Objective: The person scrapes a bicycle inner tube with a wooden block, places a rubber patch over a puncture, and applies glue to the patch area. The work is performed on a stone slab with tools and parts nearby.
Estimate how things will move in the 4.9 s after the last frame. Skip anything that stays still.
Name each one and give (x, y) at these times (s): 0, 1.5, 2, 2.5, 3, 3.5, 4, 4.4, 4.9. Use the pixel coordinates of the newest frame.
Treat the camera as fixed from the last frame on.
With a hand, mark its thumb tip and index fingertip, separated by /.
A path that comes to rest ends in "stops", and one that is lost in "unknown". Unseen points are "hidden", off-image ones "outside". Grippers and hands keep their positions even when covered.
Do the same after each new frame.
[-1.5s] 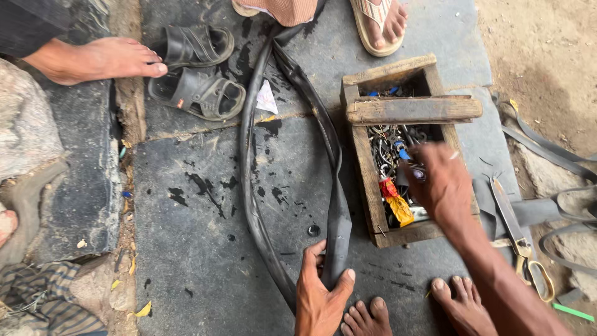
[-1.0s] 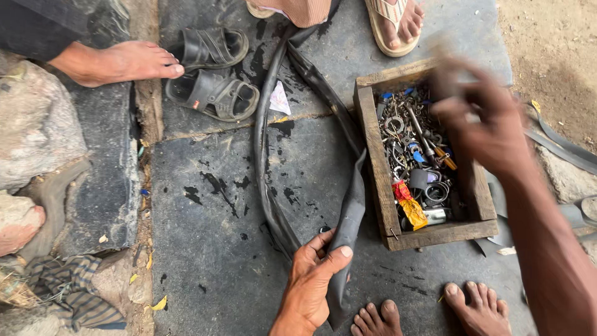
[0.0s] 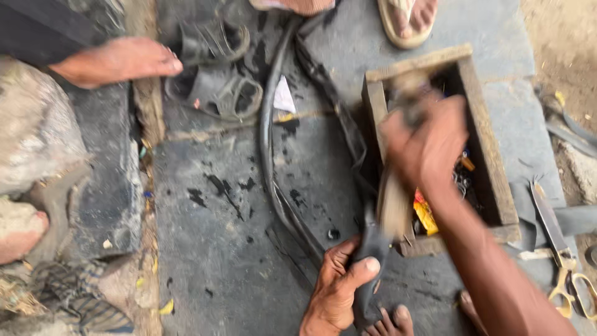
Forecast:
black bicycle inner tube: (366, 191) (348, 177) (351, 176) (369, 163) (366, 117) (350, 159) (353, 164) (347, 162) (334, 163)
wooden scraping block: (401, 163) (384, 164) (386, 167) (391, 157) (390, 165) (381, 183) (389, 196) (385, 250) (383, 254)
left hand: (374, 259)/(380, 248) (369, 247)/(366, 243) (369, 244)/(368, 239) (380, 246)/(377, 238) (379, 248)/(377, 237) (371, 250)/(374, 229) (377, 257)/(378, 236) (369, 261)/(375, 234) (362, 260)/(366, 235)
right hand: (404, 108)/(425, 102) (385, 108)/(402, 99) (386, 116)/(402, 106) (394, 112)/(412, 107) (389, 123)/(406, 115) (380, 144)/(394, 126) (380, 155)/(398, 134) (386, 244)/(389, 203) (370, 254)/(374, 209)

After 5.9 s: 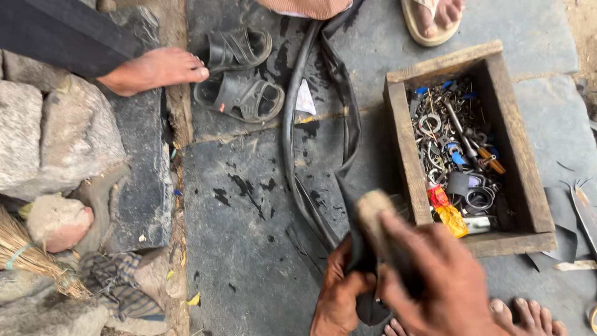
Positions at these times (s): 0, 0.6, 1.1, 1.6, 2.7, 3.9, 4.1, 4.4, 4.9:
black bicycle inner tube: (344, 175) (355, 143) (334, 171) (337, 174) (329, 174) (335, 208) (333, 211) (319, 213) (335, 190)
wooden scraping block: (403, 266) (379, 233) (378, 256) (389, 265) (382, 248) (456, 209) (452, 216) (413, 252) (368, 235)
left hand: (369, 276)/(378, 244) (362, 273)/(372, 243) (361, 258)/(357, 236) (360, 257)/(358, 236) (367, 258)/(366, 238) (349, 291)/(360, 265) (356, 292)/(359, 272) (355, 283)/(351, 264) (375, 292)/(374, 280)
right hand: (400, 244)/(401, 208) (369, 234)/(377, 198) (366, 257)/(371, 212) (375, 268)/(377, 220) (376, 250)/(385, 213) (451, 181)/(469, 149) (442, 187)/(460, 151) (383, 246)/(385, 195) (357, 205)/(362, 173)

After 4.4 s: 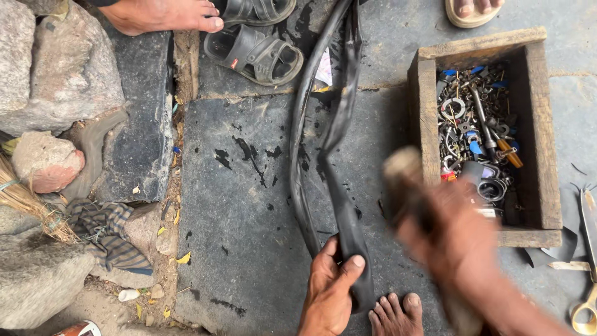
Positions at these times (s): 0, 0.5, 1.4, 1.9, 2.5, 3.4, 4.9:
black bicycle inner tube: (333, 182) (356, 159) (349, 170) (369, 168) (387, 157) (395, 159) (417, 163)
wooden scraping block: (431, 233) (388, 211) (411, 253) (439, 236) (410, 254) (519, 163) (566, 124)
left hand: (364, 257)/(360, 238) (385, 269)/(384, 257) (368, 236)/(366, 228) (371, 236)/(375, 224) (389, 241)/(393, 225) (388, 231)/(386, 217) (410, 253)/(419, 200)
right hand: (398, 224)/(409, 171) (379, 178)/(392, 144) (405, 242)/(408, 205) (430, 235)/(426, 192) (397, 251)/(406, 202) (531, 122)/(552, 95) (574, 69)/outside

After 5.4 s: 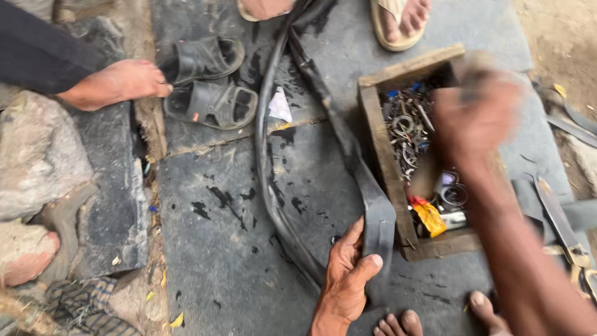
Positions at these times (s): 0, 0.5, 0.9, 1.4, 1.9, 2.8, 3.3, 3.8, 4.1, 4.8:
black bicycle inner tube: (366, 182) (369, 180) (359, 159) (362, 139) (365, 150) (348, 172) (321, 162) (404, 86) (416, 112) (388, 156)
wooden scraping block: (448, 131) (432, 141) (401, 234) (403, 241) (398, 252) (488, 86) (453, 145) stops
left hand: (382, 258)/(379, 211) (384, 254)/(385, 216) (382, 260)/(389, 234) (385, 263)/(388, 232) (392, 265)/(392, 218) (348, 261)/(351, 205) (312, 236)/(309, 168) (409, 154)/(400, 70) (426, 189)/(412, 117) (409, 234)/(397, 185)
right hand: (467, 82)/(494, 53) (441, 97)/(462, 82) (389, 196)/(402, 176) (385, 213)/(393, 181) (381, 239)/(388, 201) (484, 84)/(466, 59) (491, 70)/(445, 35) outside/(571, 60) (572, 155)/(538, 122) (460, 168)/(460, 148)

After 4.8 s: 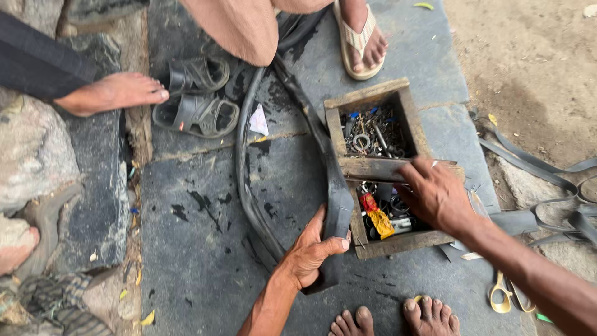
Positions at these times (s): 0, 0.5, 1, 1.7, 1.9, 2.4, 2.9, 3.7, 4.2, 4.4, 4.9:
black bicycle inner tube: (335, 175) (332, 179) (333, 184) (333, 192) (333, 194) (334, 191) (333, 190) (332, 195) (331, 193) (338, 186) (340, 186)
red and yellow glue tube: (377, 216) (377, 216) (377, 216) (377, 216) (381, 212) (418, 178) (374, 196) (402, 172) (390, 177) (402, 176) (384, 172)
left hand: (346, 245)/(344, 202) (343, 242)/(339, 204) (344, 246)/(340, 209) (344, 261)/(328, 225) (345, 260)/(328, 229) (346, 253)/(331, 221) (346, 255)/(334, 220) (345, 255)/(330, 225) (349, 254)/(337, 216) (361, 250)/(349, 208) (366, 249)/(353, 205)
right hand: (398, 190)/(398, 173) (401, 202)/(395, 191) (413, 191)/(406, 176) (375, 218)/(381, 201) (379, 223)/(384, 202) (422, 185)/(421, 182) (407, 186)/(401, 174) (400, 172)/(399, 166) (398, 169)/(389, 168) (404, 171)/(397, 169) (379, 165)/(379, 171)

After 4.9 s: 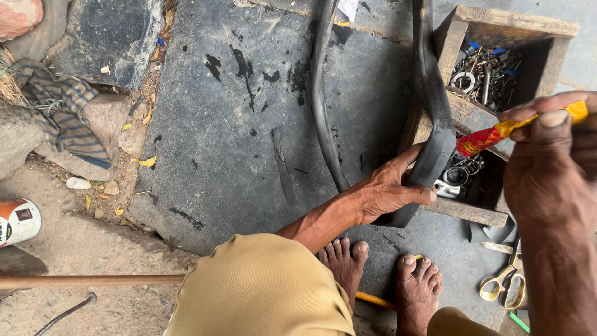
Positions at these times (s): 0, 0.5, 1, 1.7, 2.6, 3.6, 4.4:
black bicycle inner tube: (440, 117) (438, 117) (438, 117) (435, 112) (433, 114) (440, 102) (435, 114)
red and yellow glue tube: (518, 128) (501, 126) (500, 133) (524, 124) (494, 146) (494, 157) (479, 184)
left hand: (434, 201)/(434, 146) (431, 201)/(436, 148) (430, 200)/(433, 145) (425, 200)/(431, 149) (430, 194)/(423, 144) (448, 192)/(432, 138) (424, 201)/(433, 144)
right hand: (551, 119)/(539, 127) (511, 124)/(531, 106) (509, 126)/(525, 125) (520, 121)/(523, 109) (504, 137)/(498, 129) (495, 159)/(478, 156) (488, 180)/(479, 182)

